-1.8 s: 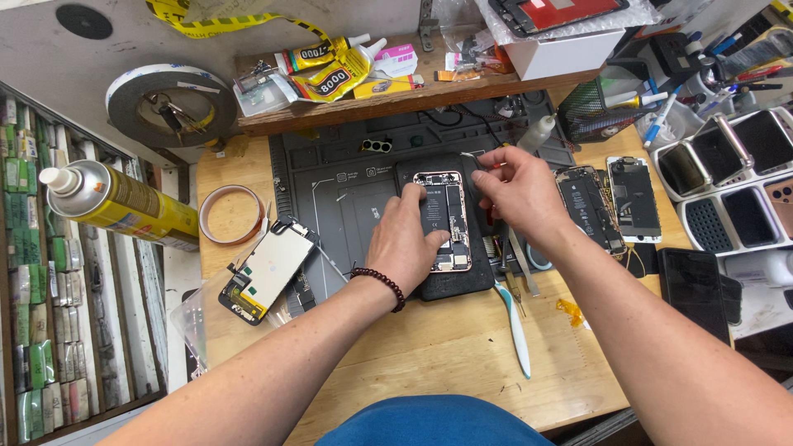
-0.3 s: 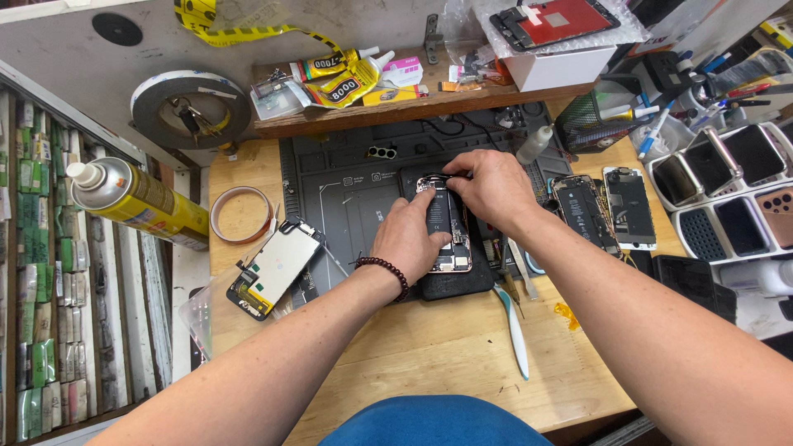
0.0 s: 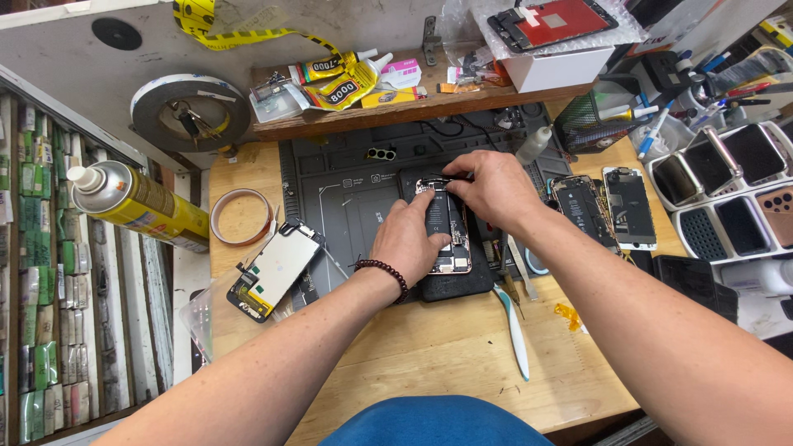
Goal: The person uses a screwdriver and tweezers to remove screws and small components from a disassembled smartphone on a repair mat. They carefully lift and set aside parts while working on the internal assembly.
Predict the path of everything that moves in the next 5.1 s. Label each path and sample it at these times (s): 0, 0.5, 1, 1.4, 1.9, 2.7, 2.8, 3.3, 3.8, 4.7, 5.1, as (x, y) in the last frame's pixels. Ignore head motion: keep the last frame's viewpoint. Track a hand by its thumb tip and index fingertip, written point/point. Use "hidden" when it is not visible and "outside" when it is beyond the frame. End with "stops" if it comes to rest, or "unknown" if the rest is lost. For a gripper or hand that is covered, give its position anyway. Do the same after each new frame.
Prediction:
black curved tweezers: (449, 177) (495, 189) (488, 196) (463, 176) (456, 178) (446, 179) (445, 179) (445, 179) (445, 177) (468, 176) (465, 176)
left hand: (448, 241)/(429, 193) (447, 242)/(428, 192) (447, 241)/(428, 190) (446, 241)/(428, 191) (447, 241)/(428, 191) (448, 242)/(413, 181) (448, 242)/(413, 181) (448, 242)/(414, 182) (448, 242)/(415, 181) (427, 193)/(437, 186) (420, 197)/(437, 186)
right hand: (448, 186)/(446, 168) (489, 198)/(496, 188) (480, 206)/(483, 192) (469, 182)/(466, 171) (454, 181)/(452, 173) (453, 184)/(451, 176) (451, 184)/(450, 178) (452, 182)/(451, 177) (457, 181)/(457, 179) (458, 192)/(461, 179) (459, 190)/(468, 180)

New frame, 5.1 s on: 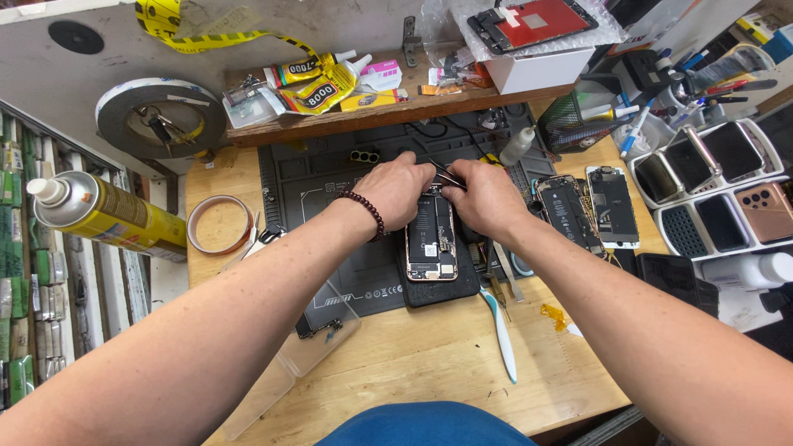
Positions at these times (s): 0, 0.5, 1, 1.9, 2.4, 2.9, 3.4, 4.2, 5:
black curved tweezers: (450, 177) (455, 177) (451, 179) (448, 180) (459, 203) (456, 199) (448, 199) stops
left hand: (406, 200)/(422, 188) (416, 196)/(412, 162) (419, 211)/(405, 205) (412, 203)/(401, 195) (413, 204)/(401, 195) (414, 206)/(402, 193) stops
right hand: (444, 191)/(453, 182) (445, 195)/(452, 188) (437, 201)/(441, 192) (439, 197)/(442, 189) (458, 207)/(458, 202) (451, 207)/(458, 208) (448, 208)/(453, 204) (448, 204)/(454, 201) (447, 199)/(453, 194)

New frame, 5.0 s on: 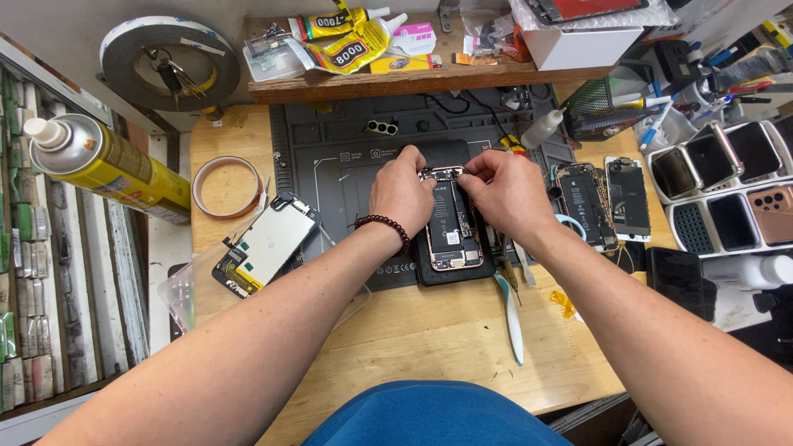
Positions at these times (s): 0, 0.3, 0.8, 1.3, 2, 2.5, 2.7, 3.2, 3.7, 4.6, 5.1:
black curved tweezers: (462, 173) (462, 178) (462, 176) (473, 191) (485, 213) (484, 214) (488, 211) (486, 213) (486, 213) (485, 215) (469, 177)
left hand: (432, 183)/(420, 168) (432, 183)/(420, 169) (432, 183)/(420, 168) (422, 191)/(434, 174) (438, 209)/(434, 167) (444, 209)/(432, 168) stops
right hand: (462, 179)/(468, 174) (460, 185)/(469, 178) (462, 183)/(466, 181) (455, 206)/(477, 193) (464, 228)/(484, 215) (477, 222)/(489, 212) (475, 218)/(493, 196) (476, 216)/(492, 214) (477, 217)/(490, 212) (475, 220)/(489, 216) (466, 182)/(471, 183)

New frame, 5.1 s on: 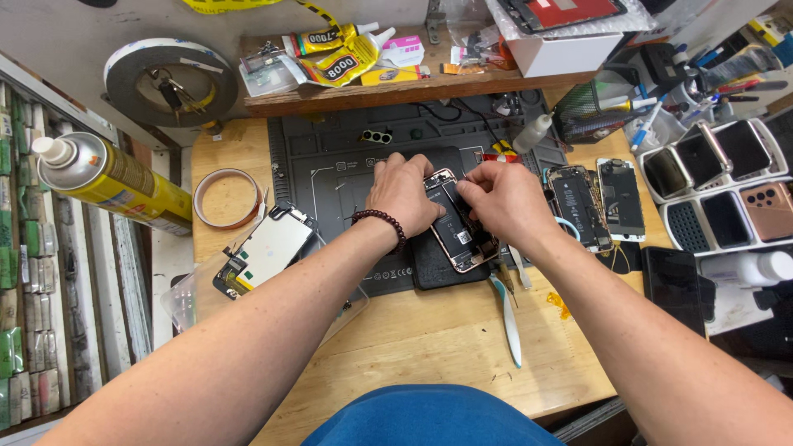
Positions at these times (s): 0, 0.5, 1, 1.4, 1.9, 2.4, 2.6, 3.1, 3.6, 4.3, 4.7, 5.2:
black curved tweezers: (461, 182) (501, 211) (528, 294) (536, 313) (542, 308) (549, 302) stops
dark gray precision screwdriver: hidden hidden (493, 230) (493, 230) (493, 230) (499, 221) (516, 205) (490, 152) (478, 157) (460, 161) (456, 156) (484, 116)
right hand: (460, 187)/(466, 189) (491, 217)/(493, 228) (505, 265)/(508, 262) (512, 278)/(517, 270) (529, 264)/(541, 251) (498, 246)/(505, 247) (533, 206)/(534, 198) (493, 138)/(496, 125) (482, 139)/(483, 134) (453, 136)/(457, 135) (458, 154)/(443, 146) (490, 140)/(488, 123)

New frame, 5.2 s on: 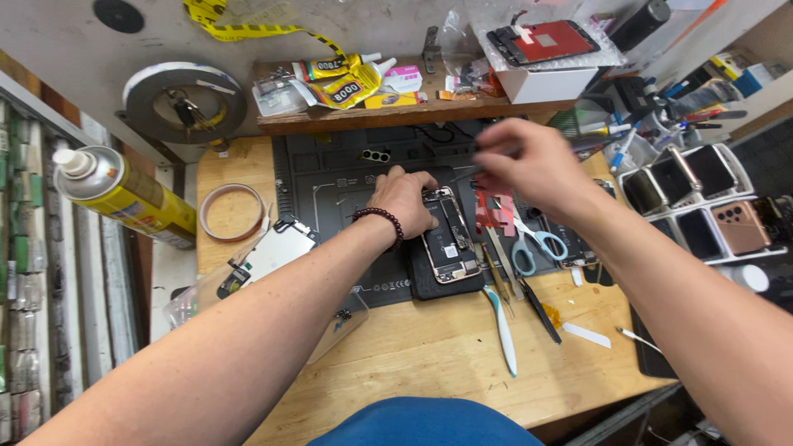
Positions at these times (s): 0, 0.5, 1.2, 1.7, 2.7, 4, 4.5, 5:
brass precision screwdriver: (496, 274) (496, 274) (500, 188) (471, 178) (460, 181) (468, 187) stops
right hand: (483, 160)/(481, 145) (492, 254)/(489, 224) (504, 184)/(513, 162) (471, 171)/(472, 164) (458, 176)/(459, 171) (466, 178)/(466, 181) (466, 185)/(466, 187) (467, 185)/(466, 187)

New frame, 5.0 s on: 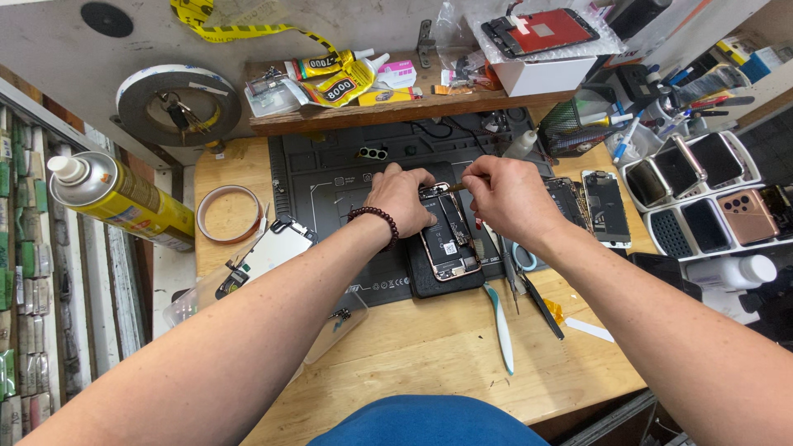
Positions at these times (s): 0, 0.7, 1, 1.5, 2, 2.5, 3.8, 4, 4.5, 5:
black curved tweezers: (543, 307) (543, 307) (543, 307) (543, 307) (543, 307) (529, 253) (449, 193) (449, 192) (449, 190) (459, 196)
brass precision screwdriver: (466, 185) (464, 183) (466, 184) (498, 191) (489, 262) stops
right hand: (466, 180)/(465, 182) (464, 175)/(466, 178) (469, 176)/(467, 180) (502, 188)/(505, 186) (534, 256)/(533, 251) (516, 220)/(513, 218) (450, 196)/(454, 195) (450, 196)/(454, 195) (449, 197)/(454, 193) (459, 207)/(458, 193)

